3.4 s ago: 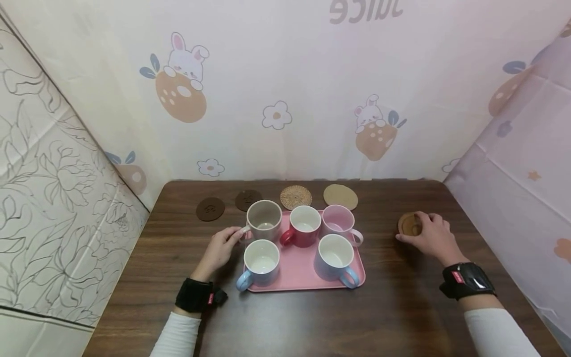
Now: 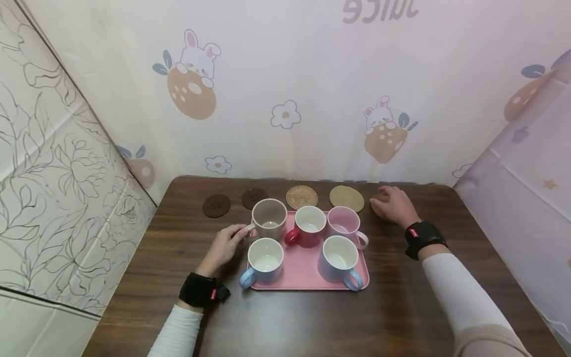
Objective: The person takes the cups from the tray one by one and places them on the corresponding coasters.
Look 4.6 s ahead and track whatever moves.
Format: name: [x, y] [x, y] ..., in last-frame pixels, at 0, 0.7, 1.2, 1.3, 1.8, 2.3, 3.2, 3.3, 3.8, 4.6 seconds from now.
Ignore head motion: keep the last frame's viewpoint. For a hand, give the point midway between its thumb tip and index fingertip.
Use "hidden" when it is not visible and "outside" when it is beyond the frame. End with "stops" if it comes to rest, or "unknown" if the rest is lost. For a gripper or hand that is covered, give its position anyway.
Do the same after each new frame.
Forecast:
brown wooden saucer coaster: [382, 199] [391, 208] stops
beige mug: [269, 218] [269, 218] [269, 218] [269, 218] [269, 218] [269, 218] [270, 219] [270, 219] [267, 214] [239, 197]
left hand: [257, 232] [257, 232] [257, 231] [257, 230] [257, 230] [259, 231] [258, 234] [258, 234] [254, 229] [227, 213]
right hand: [385, 195] [380, 211] [374, 231] [373, 235] [368, 237] stops

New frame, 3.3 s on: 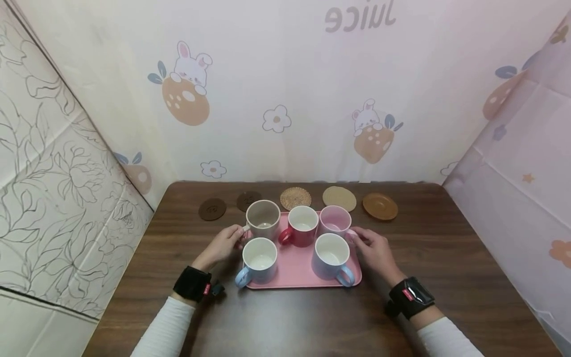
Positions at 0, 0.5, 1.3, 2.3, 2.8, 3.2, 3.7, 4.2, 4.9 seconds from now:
beige mug: [263, 219] [260, 214] [232, 199] [205, 191] stops
left hand: [252, 235] [248, 230] [221, 214] [199, 207] [200, 210] [200, 209] [195, 208] [208, 216] [244, 261]

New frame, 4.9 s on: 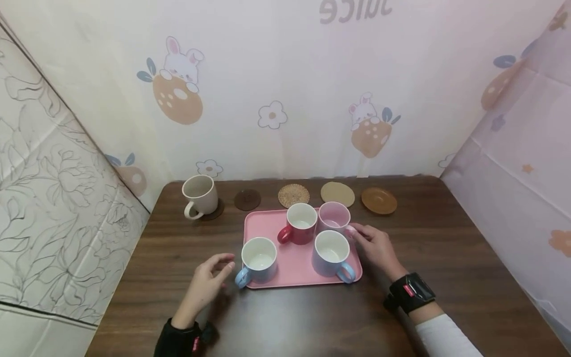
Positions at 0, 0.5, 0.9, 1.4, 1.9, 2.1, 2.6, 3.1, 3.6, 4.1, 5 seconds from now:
light blue mug: [259, 260] [259, 260] [259, 260] [259, 260] [253, 249] [251, 243] [241, 210] [242, 190] stops
left hand: [243, 262] [254, 278] [256, 279] [252, 280] [244, 268] [242, 260] [231, 227] [236, 202] [239, 196] [241, 197] [244, 197]

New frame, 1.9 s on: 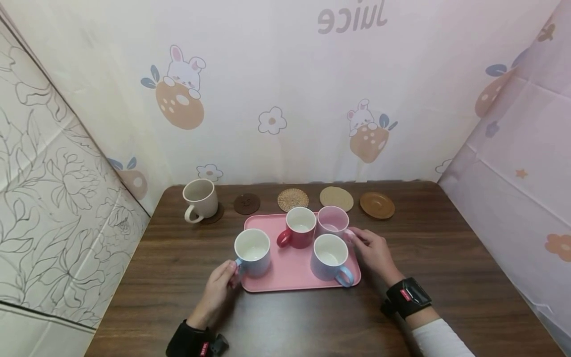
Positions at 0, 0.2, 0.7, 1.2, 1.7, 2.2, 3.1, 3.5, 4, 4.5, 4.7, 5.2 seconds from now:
light blue mug: [252, 252] [251, 245] [241, 213] [242, 194] stops
left hand: [243, 271] [241, 262] [231, 230] [236, 205] [239, 199] [241, 201] [243, 201] [241, 199] [232, 202] [234, 205] [242, 205] [275, 216]

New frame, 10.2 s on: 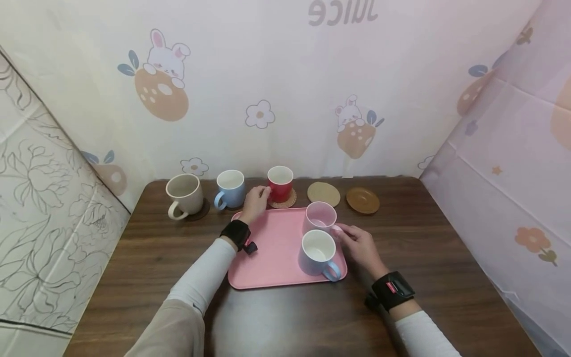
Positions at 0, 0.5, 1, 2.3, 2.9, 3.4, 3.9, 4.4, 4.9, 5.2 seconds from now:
pink mug: [320, 218] [320, 218] [320, 218] [321, 217] [325, 218] [332, 204] [329, 189] [321, 183] [326, 183] [327, 182]
left hand: [279, 190] [274, 190] [259, 200] [240, 239] [240, 240] stops
right hand: [345, 230] [345, 230] [345, 229] [346, 229] [350, 230] [358, 213] [353, 197] [345, 190] stops

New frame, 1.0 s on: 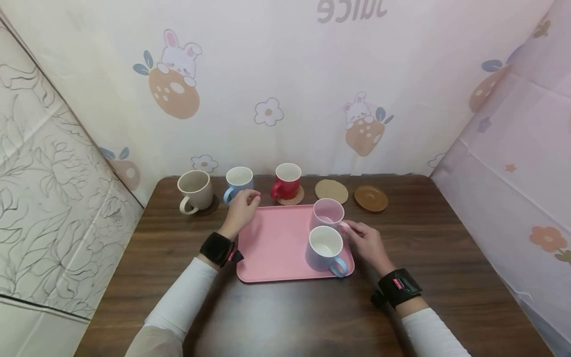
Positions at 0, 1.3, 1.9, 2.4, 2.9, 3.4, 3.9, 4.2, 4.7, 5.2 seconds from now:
pink mug: [327, 214] [328, 214] [332, 215] [339, 201] [337, 186] [329, 180] [334, 180] stops
left hand: [267, 197] [249, 234] [248, 236] stops
right hand: [353, 226] [354, 226] [358, 228] [366, 210] [361, 194] [353, 187] [355, 186] [355, 186] [353, 187] [358, 189]

